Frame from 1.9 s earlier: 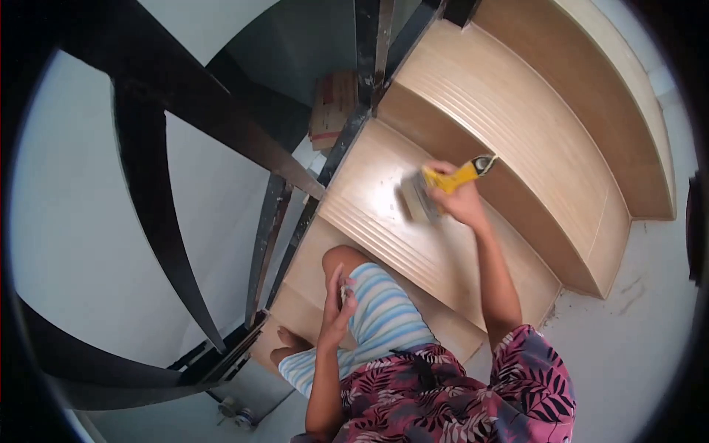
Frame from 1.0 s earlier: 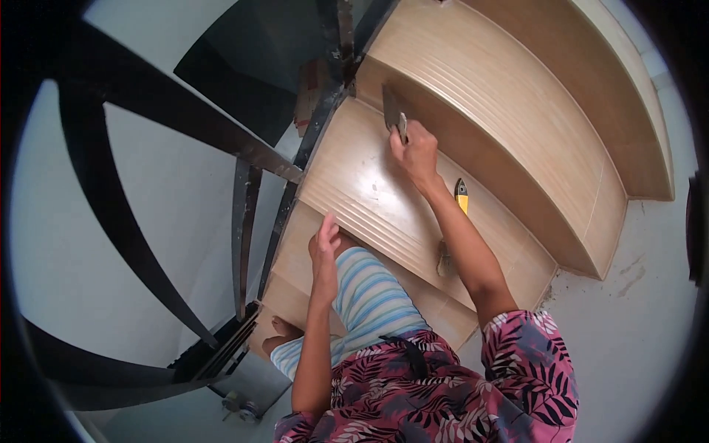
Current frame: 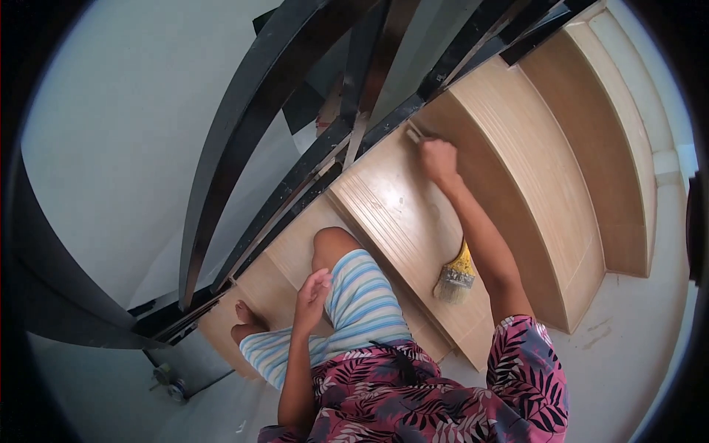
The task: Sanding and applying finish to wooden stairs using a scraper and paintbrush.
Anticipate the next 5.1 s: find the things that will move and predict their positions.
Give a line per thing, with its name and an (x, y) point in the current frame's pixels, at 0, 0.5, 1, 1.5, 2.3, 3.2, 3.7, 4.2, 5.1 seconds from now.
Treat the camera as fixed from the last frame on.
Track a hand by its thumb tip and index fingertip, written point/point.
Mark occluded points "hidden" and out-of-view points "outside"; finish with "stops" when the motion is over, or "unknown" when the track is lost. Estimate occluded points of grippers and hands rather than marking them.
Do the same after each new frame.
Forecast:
yellow-handled paintbrush: (461, 264) (461, 264) (461, 264) (461, 264) (402, 143) (454, 217) (500, 263) (489, 324) (509, 323)
flat metal scraper with pale grip: (415, 134) (405, 138) (410, 138) (369, 254) (305, 294) (294, 297) (318, 294) (300, 302) (328, 300)
left hand: (328, 283)/(328, 271) (321, 286)/(320, 274) (324, 285)/(322, 272) (387, 265)/(376, 236) (313, 292)/(312, 277) (305, 303)/(295, 269) (332, 311)/(319, 270) (313, 309)/(302, 274) (341, 313)/(333, 273)
right hand: (426, 146)/(428, 149) (408, 154)/(415, 149) (412, 152)/(417, 148) (405, 286)/(404, 253) (399, 145)/(393, 130) (454, 222)/(456, 210) (491, 251)/(492, 245) (482, 311)/(482, 308) (510, 313)/(507, 314)

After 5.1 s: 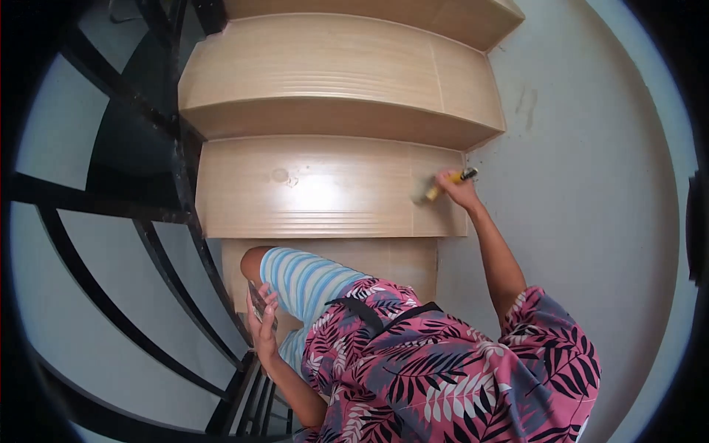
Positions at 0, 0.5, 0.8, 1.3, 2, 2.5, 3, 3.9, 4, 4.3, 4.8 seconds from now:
yellow-handled paintbrush: (441, 186) (439, 154) (464, 156) (471, 190) (408, 150) (458, 222) (473, 226) (459, 170) (462, 158) (465, 154) (437, 185)
flat metal scraper with pale grip: (260, 306) (254, 293) (261, 287) (263, 302) (262, 305) (251, 308) (246, 307) (239, 314) (240, 314) (246, 308) (248, 313)
left hand: (268, 307)/(253, 285) (269, 300)/(250, 271) (273, 295)/(256, 267) (271, 305)/(255, 278) (276, 313)/(255, 280) (261, 317)/(246, 284) (257, 317)/(243, 284) (251, 326)/(232, 293) (250, 323)/(231, 294) (260, 320)/(242, 286) (261, 322)/(243, 289)
right hand: (433, 178)/(434, 180) (432, 154)/(434, 152) (459, 161)/(465, 161) (466, 190)/(472, 194) (405, 150)/(405, 152) (453, 215)/(460, 214) (468, 218)/(479, 219) (451, 176)/(449, 162) (462, 170)/(463, 161) (460, 167)/(466, 167) (429, 190)/(430, 186)

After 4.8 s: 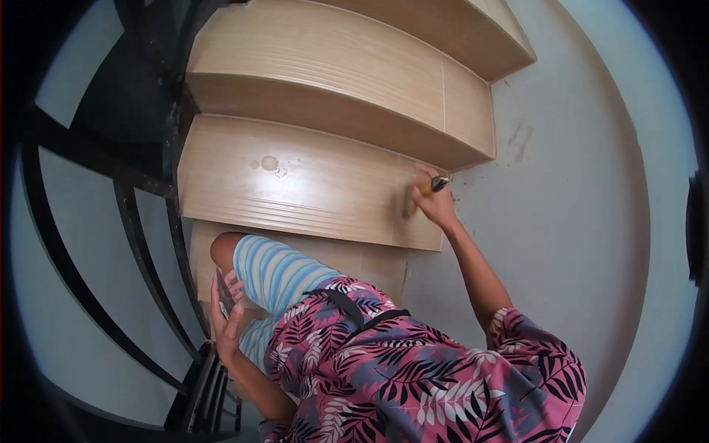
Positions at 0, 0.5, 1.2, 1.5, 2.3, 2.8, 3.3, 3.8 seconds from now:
yellow-handled paintbrush: (423, 192) (443, 197) outside outside outside outside (360, 45) (361, 43)
flat metal scraper with pale grip: (225, 293) (228, 285) (231, 312) (232, 336) (232, 321) (234, 313) (230, 300) (261, 125)
left hand: (239, 304)/(221, 268) (244, 298)/(223, 257) (254, 315)/(220, 275) (250, 331)/(219, 306) (252, 317)/(222, 291) (254, 315)/(226, 290) (246, 304)/(219, 272) (246, 136)/(244, 127)
right hand: (415, 196)/(416, 193) (441, 192)/(443, 195) outside outside outside outside (344, 45)/(360, 43) (284, 134)/(274, 96)

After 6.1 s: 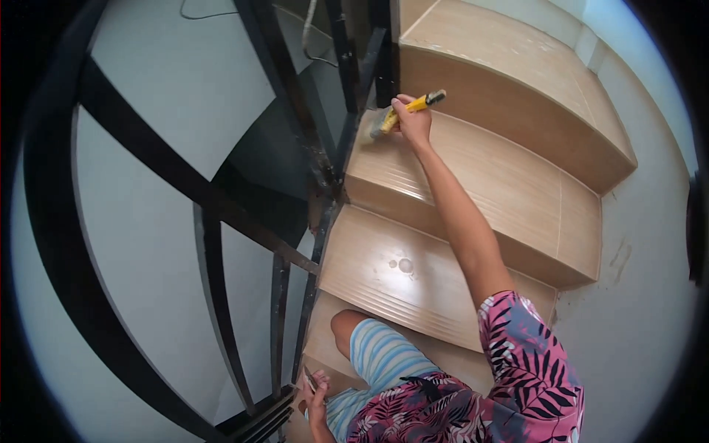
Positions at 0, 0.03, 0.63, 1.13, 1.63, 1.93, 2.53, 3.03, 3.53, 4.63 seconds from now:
yellow-handled paintbrush: (401, 113) (397, 111) (400, 101) (431, 97) (424, 91) (432, 97) (545, 169) (515, 196) (525, 197) (506, 189)
flat metal scraper with pale grip: (311, 382) (311, 381) (320, 382) (326, 381) (330, 380) (324, 384) (318, 388) (321, 385) (392, 337) (387, 156)
left hand: (321, 383)/(305, 369) (323, 383)/(306, 368) (335, 380)/(315, 365) (338, 382)/(319, 365) (343, 381)/(323, 363) (340, 385)/(318, 366) (336, 392)/(306, 363) (339, 393)/(313, 363) (394, 354)/(389, 303) (396, 171)/(381, 138)
right hand: (394, 99)/(396, 103) (388, 100)/(390, 102) (403, 95)/(402, 96) (428, 97)/(440, 98) (418, 85)/(436, 88) (430, 85)/(437, 86) (530, 158)/(530, 158) (510, 198)/(516, 185) (517, 195)/(526, 181) (502, 191)/(508, 205)

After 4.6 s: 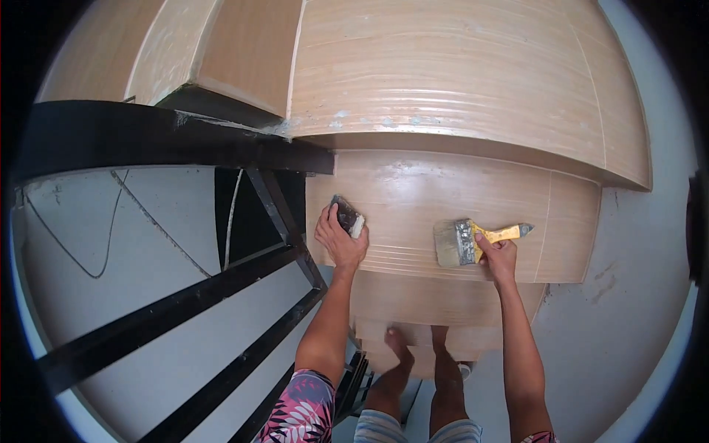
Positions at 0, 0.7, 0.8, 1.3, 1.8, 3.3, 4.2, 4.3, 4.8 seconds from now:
flat metal scraper with pale grip: (348, 217) (353, 203) (359, 201) hidden hidden (406, 183) (354, 215) stops
left hand: (362, 225)/(334, 203) (326, 206)/(361, 185) (326, 198)/(364, 180) (362, 195)/(343, 181) (362, 195)/(343, 181) (367, 192)/(345, 177) (369, 222)/(346, 196) stops
right hand: (477, 234)/(483, 247) (365, 229)/(364, 204) (369, 225)/(363, 201) (386, 178)/(383, 169) (371, 187)/(373, 184) (422, 197)/(421, 188) (475, 239)/(510, 238) (474, 239)/(510, 240) (483, 221)/(482, 221)

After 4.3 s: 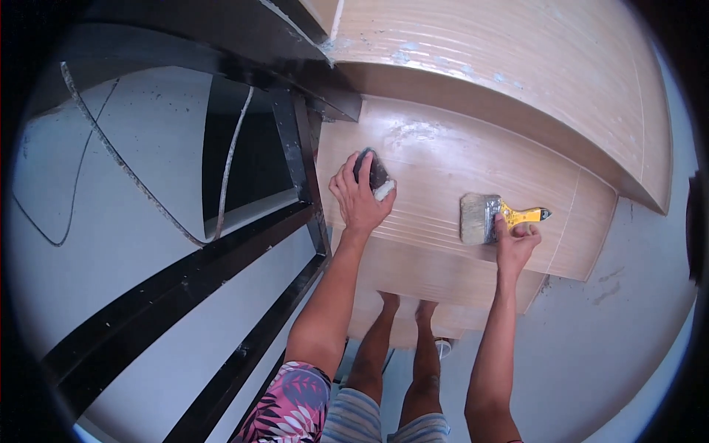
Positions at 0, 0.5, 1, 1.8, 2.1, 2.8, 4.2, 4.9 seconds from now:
yellow-handled paintbrush: (504, 218) (509, 209) (463, 171) (472, 161) (505, 226) (509, 218) stops
flat metal scraper with pale grip: (376, 175) (373, 178) (372, 178) (370, 177) (372, 177) (397, 98) (363, 91) (418, 147)
left hand: (390, 186)/(369, 153) (388, 188)/(366, 156) (384, 189)/(361, 158) (383, 189)/(360, 158) (389, 186)/(363, 154) (324, 116)/(319, 105) (332, 117)/(328, 108) (342, 144)/(334, 131)
right hand: (495, 219)/(527, 225) (513, 202)/(511, 202) (450, 173)/(459, 156) (454, 165)/(464, 157) (507, 231)/(524, 221) (409, 109)/(413, 104) (382, 100)/(380, 96) (416, 167)/(417, 151)

